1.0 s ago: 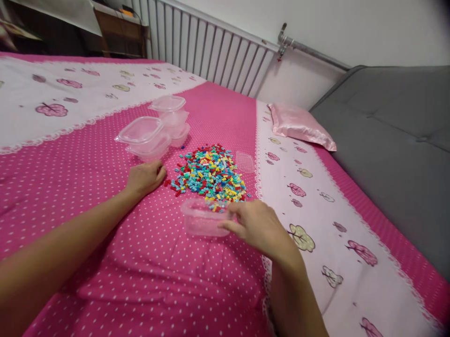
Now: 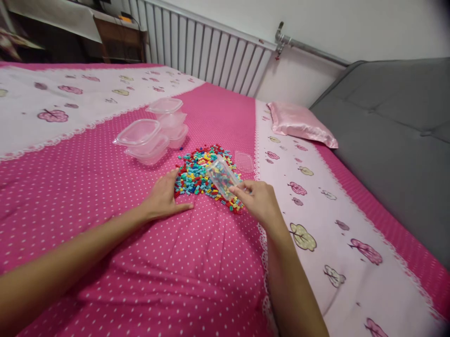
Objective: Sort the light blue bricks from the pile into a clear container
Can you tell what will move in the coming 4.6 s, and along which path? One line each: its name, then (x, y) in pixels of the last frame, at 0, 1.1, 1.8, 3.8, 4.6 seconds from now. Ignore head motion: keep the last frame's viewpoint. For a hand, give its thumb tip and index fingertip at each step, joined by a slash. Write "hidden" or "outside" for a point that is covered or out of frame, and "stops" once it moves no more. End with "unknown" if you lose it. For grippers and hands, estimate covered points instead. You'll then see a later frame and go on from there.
clear plastic container: (225, 179) (204, 216) stops
pile of multicolored bricks: (207, 174) (217, 173) (212, 172) stops
left hand: (193, 202)/(181, 168) (212, 174)/(212, 157) (181, 181)/(188, 183) stops
right hand: (231, 188)/(235, 195) (218, 240)/(219, 228) (215, 213)/(214, 213) (226, 201)/(234, 186) (241, 192)/(229, 171)

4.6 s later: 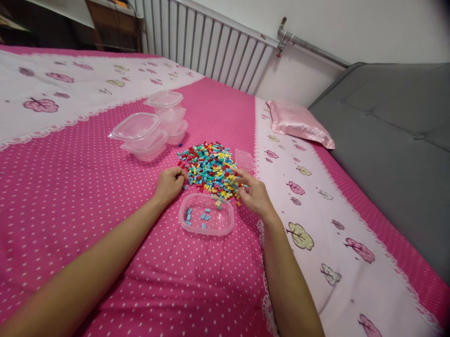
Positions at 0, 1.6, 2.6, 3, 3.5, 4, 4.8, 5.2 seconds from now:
right hand: (241, 191)/(230, 169) (253, 185)/(256, 182) (244, 187)/(246, 190) (263, 180)/(265, 180) (246, 184)/(248, 192) (252, 182)/(255, 187) (247, 182)/(246, 179) (243, 185)/(244, 184)

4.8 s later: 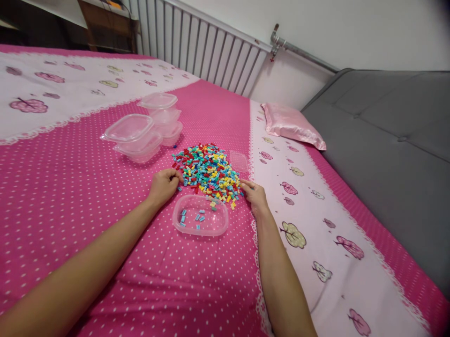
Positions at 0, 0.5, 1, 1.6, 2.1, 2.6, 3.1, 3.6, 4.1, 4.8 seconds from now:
handful of light blue bricks: hidden hidden (254, 189) hidden hidden (249, 187) (226, 192) (208, 220) stops
right hand: (241, 183)/(241, 180) (238, 187)/(239, 185) (251, 181)/(254, 180) (244, 184)/(244, 183) (239, 191)/(237, 188) (248, 182)/(251, 179) (234, 172)/(226, 176) (245, 176)/(242, 176) (246, 198)/(244, 195) (244, 194)/(239, 192)

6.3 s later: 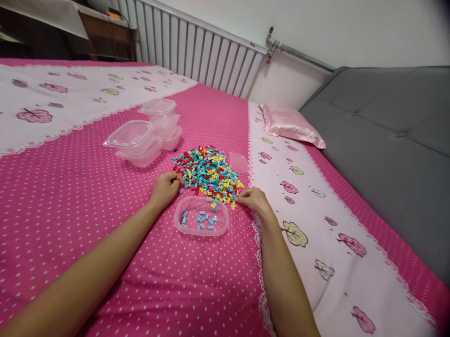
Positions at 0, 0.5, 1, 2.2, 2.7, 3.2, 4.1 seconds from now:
right hand: (236, 199)/(237, 201) (246, 183)/(248, 183) (244, 184)/(245, 184) (250, 179)/(253, 177) (244, 181)/(245, 183) (234, 193)/(233, 191) (260, 180)/(254, 177)

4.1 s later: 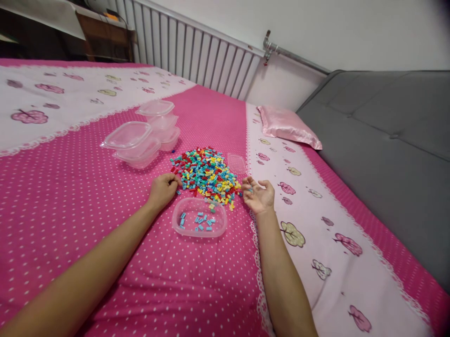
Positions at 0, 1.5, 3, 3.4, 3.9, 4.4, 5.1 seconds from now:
handful of light blue bricks: (251, 191) hidden hidden (255, 190) (253, 193) (251, 196) (204, 223)
right hand: (257, 181)/(252, 179) (248, 181)/(248, 178) (245, 184)/(248, 182) (260, 180)/(256, 178) (231, 199)/(230, 198) (238, 185)/(240, 185) (215, 181)/(201, 194)

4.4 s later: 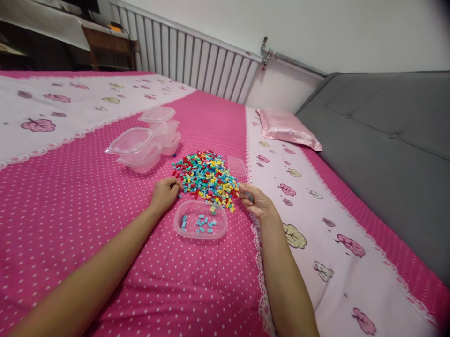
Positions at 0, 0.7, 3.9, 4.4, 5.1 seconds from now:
handful of light blue bricks: (251, 198) (205, 225) hidden hidden hidden
right hand: (238, 187)/(240, 187) (215, 184)/(202, 196) (234, 204)/(229, 210) (232, 206)/(229, 211) (217, 204)/(234, 183)

